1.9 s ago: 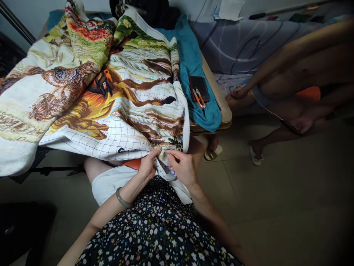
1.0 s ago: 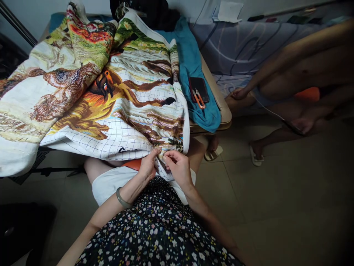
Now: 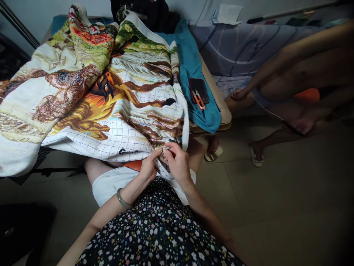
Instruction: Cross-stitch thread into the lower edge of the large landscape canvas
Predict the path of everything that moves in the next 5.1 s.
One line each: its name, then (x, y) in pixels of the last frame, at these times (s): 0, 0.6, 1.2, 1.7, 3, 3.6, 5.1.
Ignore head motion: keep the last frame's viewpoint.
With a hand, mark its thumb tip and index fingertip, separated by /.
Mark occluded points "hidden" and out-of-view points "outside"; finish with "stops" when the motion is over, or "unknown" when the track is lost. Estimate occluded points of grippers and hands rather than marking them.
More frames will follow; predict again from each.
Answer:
embroidery needle with pale thread: (165, 148) (189, 150) (166, 153) stops
right hand: (165, 150)/(164, 148) (191, 143)/(191, 147) (170, 155)/(164, 153) (168, 155)/(164, 155) stops

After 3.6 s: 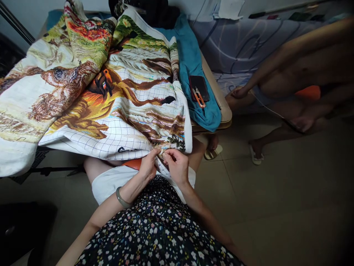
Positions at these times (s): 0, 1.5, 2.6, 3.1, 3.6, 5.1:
embroidery needle with pale thread: (163, 152) (164, 152) (165, 153) (164, 153) (164, 153) (218, 141)
right hand: (165, 153)/(163, 154) (165, 154)/(164, 155) (165, 154)/(164, 154) (164, 155)/(163, 155) (163, 156)/(163, 155) (216, 137)/(214, 145)

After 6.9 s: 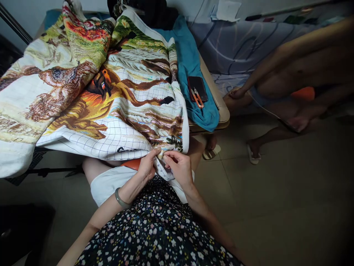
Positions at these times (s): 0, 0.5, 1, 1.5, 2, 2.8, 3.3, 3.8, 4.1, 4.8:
embroidery needle with pale thread: (164, 153) (164, 153) (164, 152) (163, 152) (163, 152) (165, 150) (192, 144) (167, 152) (165, 151) (164, 152)
right hand: (164, 156)/(163, 155) (166, 156)/(163, 153) (165, 155)/(164, 155) (164, 154)/(163, 155) (165, 154)/(163, 154) (164, 152)/(167, 151) (198, 136)/(194, 140) (171, 154)/(169, 154) (170, 154)/(164, 152) (166, 155)/(164, 156)

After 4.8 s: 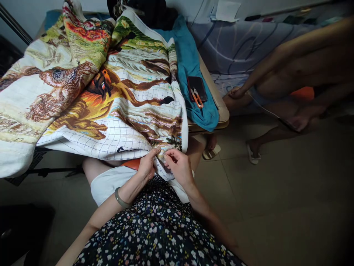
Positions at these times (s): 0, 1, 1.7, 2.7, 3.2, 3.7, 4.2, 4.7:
embroidery needle with pale thread: (164, 152) (163, 152) (199, 142) (166, 152) (166, 151) (164, 152) stops
right hand: (166, 155)/(164, 156) (164, 153)/(165, 155) (202, 134)/(199, 139) (169, 154)/(164, 152) (168, 153)/(164, 156) (164, 156)/(164, 156) stops

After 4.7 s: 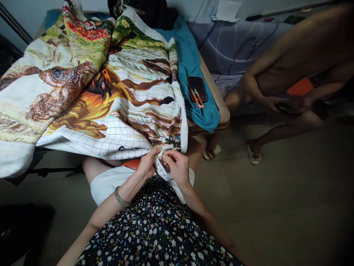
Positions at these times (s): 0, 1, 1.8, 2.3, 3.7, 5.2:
embroidery needle with pale thread: (163, 152) (164, 149) (208, 143) (166, 152) (164, 154) (163, 153)
right hand: (165, 155)/(163, 156) (164, 150)/(166, 147) (203, 139)/(203, 146) (170, 155)/(164, 153) (164, 156)/(164, 156) (165, 155)/(163, 157)

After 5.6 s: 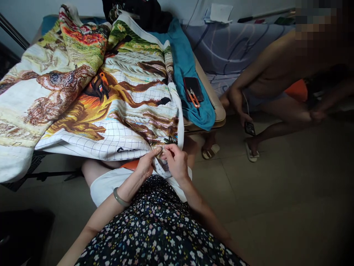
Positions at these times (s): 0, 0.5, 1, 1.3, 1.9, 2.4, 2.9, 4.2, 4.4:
embroidery needle with pale thread: (164, 148) (213, 138) (164, 152) (164, 152) (164, 153) (162, 154) (164, 151) (216, 140) (184, 154)
right hand: (164, 149)/(163, 150) (212, 136)/(212, 141) (167, 154)/(163, 153) (167, 153)/(163, 153) (164, 155)/(164, 156) (162, 156)/(162, 156) (163, 152)/(165, 151) (217, 135)/(215, 141) (188, 145)/(186, 148)

